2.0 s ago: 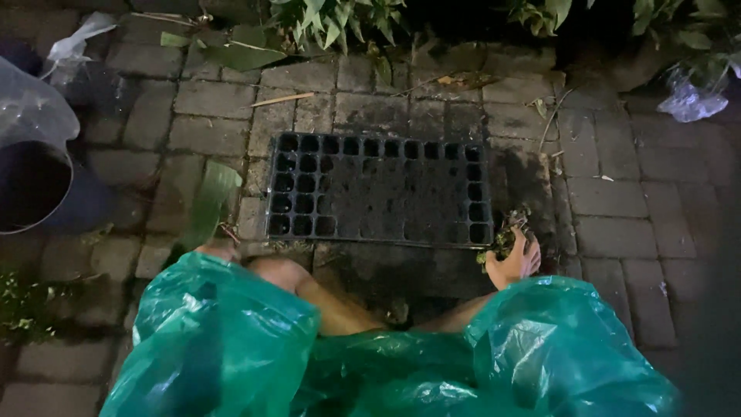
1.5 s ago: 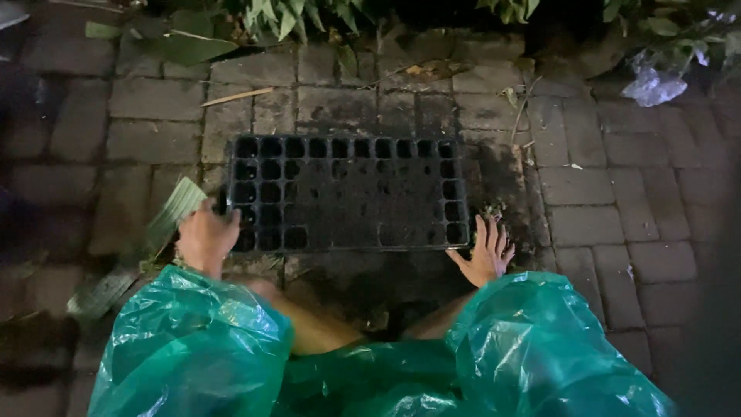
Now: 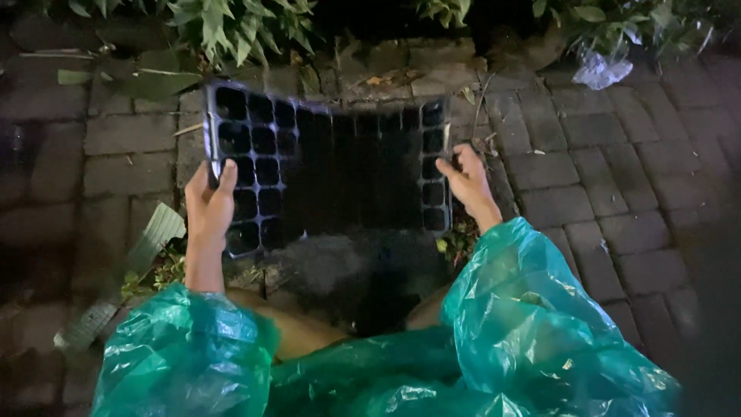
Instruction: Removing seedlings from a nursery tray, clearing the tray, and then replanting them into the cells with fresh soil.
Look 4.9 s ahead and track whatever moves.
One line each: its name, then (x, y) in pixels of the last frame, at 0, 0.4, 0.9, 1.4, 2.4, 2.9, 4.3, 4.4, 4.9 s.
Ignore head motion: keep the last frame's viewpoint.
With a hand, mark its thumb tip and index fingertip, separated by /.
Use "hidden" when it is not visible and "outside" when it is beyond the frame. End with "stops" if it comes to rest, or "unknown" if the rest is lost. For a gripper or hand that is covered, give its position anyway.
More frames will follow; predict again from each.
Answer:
black plastic nursery tray: (333, 176) (347, 165) (354, 174) (357, 175) (371, 181) (371, 185) (347, 176) (343, 175) (351, 181)
dark potting soil: (347, 191) (348, 205) (353, 209) (358, 213) (373, 232) (373, 243) (364, 242) stops
left hand: (229, 165)/(235, 182) (263, 210)/(235, 204) (244, 213)/(213, 186) (242, 188)/(203, 164) (310, 173)/(302, 165) (309, 203)/(304, 187) (294, 171)/(293, 178) (294, 168)/(291, 177) (296, 192)/(295, 192)
right hand: (435, 161)/(451, 152) (452, 190)/(476, 177) (463, 192)/(490, 166) (470, 165)/(475, 140) (450, 158)/(463, 160) (449, 179)/(460, 175) (500, 156)/(502, 167) (504, 150)/(505, 165) (474, 178)/(474, 170)

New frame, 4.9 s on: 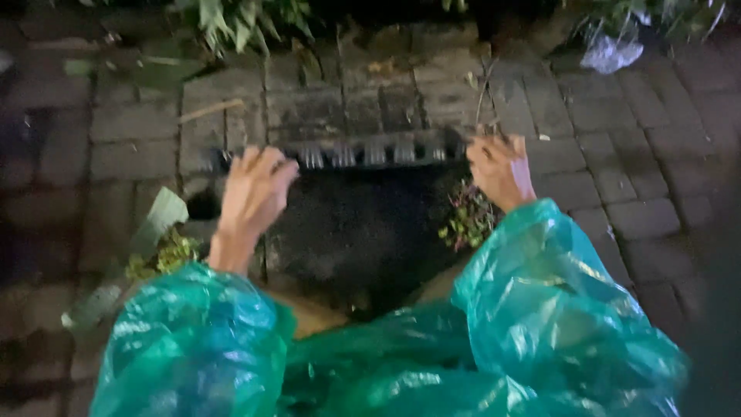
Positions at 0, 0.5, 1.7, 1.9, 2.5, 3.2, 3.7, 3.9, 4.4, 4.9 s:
black plastic nursery tray: (345, 159) (341, 157) (352, 103) (349, 108) (346, 146) (344, 161) stops
dark potting soil: (361, 232) (361, 232) (361, 232) (361, 232) (361, 232) (361, 232) (361, 232) (361, 232) (361, 232) (351, 249)
left hand: (290, 169)/(289, 169) (291, 166)/(290, 166) (317, 168)/(330, 154) (317, 178)/(331, 165) (309, 209)/(324, 198) (310, 225)/(323, 208) (307, 223)/(311, 203) (310, 232)/(289, 217) (334, 241)/(304, 221) (334, 232)/(319, 223)
right hand: (471, 158)/(471, 149) (475, 153)/(477, 159) (398, 157)/(393, 152) (401, 160)/(391, 156) (398, 192)/(390, 190) (399, 205)/(390, 203) (387, 213)/(388, 195) (366, 232)/(373, 206) (417, 236)/(431, 214) (349, 238)/(353, 218)

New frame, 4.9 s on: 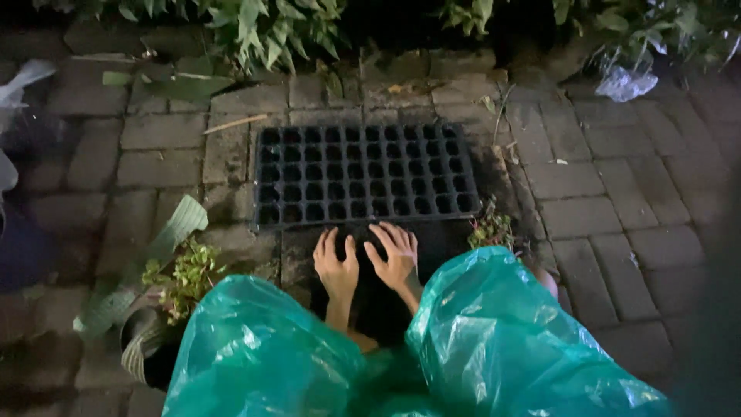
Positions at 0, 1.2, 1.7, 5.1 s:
dark potting soil: (365, 257) (362, 213) (342, 171) (380, 238)
left hand: (351, 238)/(337, 228) (351, 196)/(352, 194) (329, 154)/(328, 152) (373, 292)/(378, 274)
right hand: (365, 245)/(370, 225) (365, 188)/(357, 193) (347, 147)/(342, 147) (375, 406)/(362, 369)

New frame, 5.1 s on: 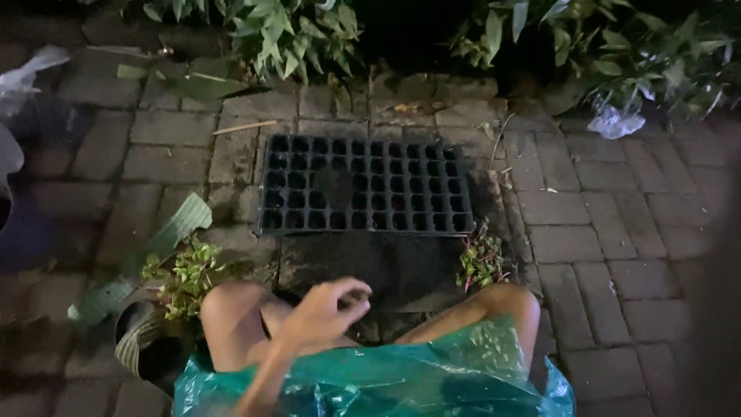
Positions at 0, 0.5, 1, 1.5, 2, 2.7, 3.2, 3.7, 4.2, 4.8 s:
dark potting soil: (376, 264) (376, 264) (376, 264) (376, 264) (376, 264) (396, 261) (384, 258) (338, 195) (354, 185) (363, 189)
left hand: (361, 309)/(367, 291) (286, 221)/(292, 199) (294, 338)/(295, 330) (285, 311)/(284, 303) (380, 296)/(355, 245) (377, 277)/(382, 256) (378, 265)/(372, 245) (343, 208)/(330, 195) (349, 200)/(340, 178) (363, 172)/(352, 156)

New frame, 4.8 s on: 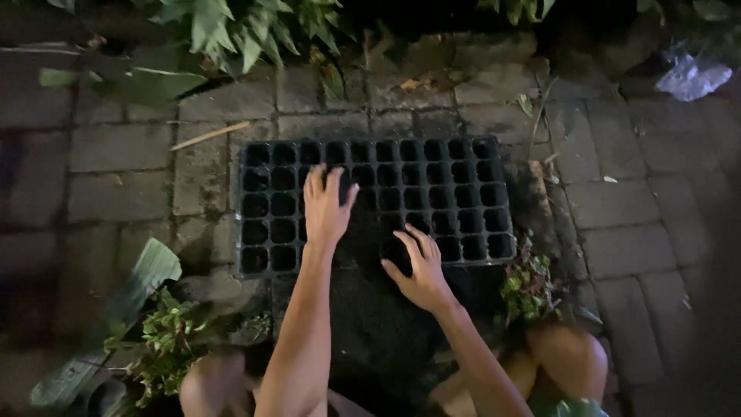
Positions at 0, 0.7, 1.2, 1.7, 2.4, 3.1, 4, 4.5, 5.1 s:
dark potting soil: (361, 220) (337, 221) (396, 295) (400, 284) (357, 256) (337, 183) (366, 199) (352, 197) (357, 206)
left hand: (360, 190)/(343, 170) (367, 297)/(329, 277) (389, 286)/(366, 266) (396, 290)/(385, 272) (340, 249)/(339, 237) (317, 169)/(328, 164) (392, 189)/(381, 172) (362, 210)/(345, 177) (351, 219)/(342, 197)
right hand: (384, 263)/(393, 233) (415, 286)/(434, 267) (405, 286)/(418, 266) (411, 290)/(411, 274) (365, 239)/(355, 239) (343, 164)/(340, 164) (380, 192)/(381, 170) (354, 178)/(350, 164) (372, 243)/(369, 214)

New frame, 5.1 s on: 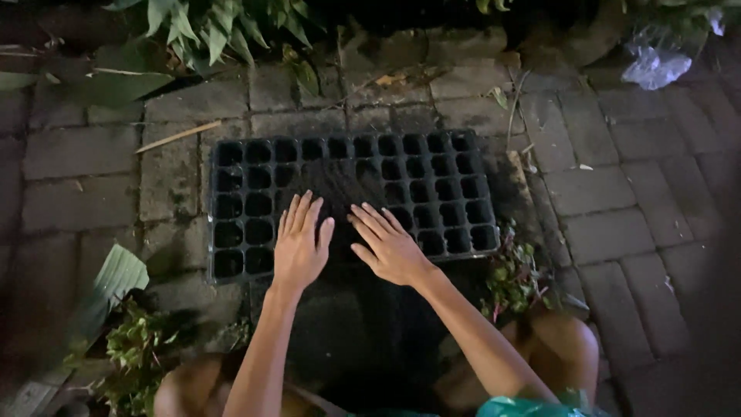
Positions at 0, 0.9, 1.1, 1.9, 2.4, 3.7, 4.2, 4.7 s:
dark potting soil: (338, 208) (326, 218) (326, 218) (375, 312) (379, 301) (383, 216) (343, 220) (343, 220)
left hand: (332, 222)/(321, 200) (368, 362)/(350, 299) (356, 349)/(331, 292) (374, 313)/(359, 288) (364, 298)/(368, 282) (372, 204)/(360, 192) (438, 210)/(436, 193) (301, 285)/(315, 251)
right hand: (354, 246)/(350, 217) (383, 364)/(393, 289) (385, 346)/(394, 278) (377, 324)/(377, 283) (378, 310)/(375, 280) (415, 213)/(420, 191) (431, 222)/(433, 197) (415, 267)/(395, 233)

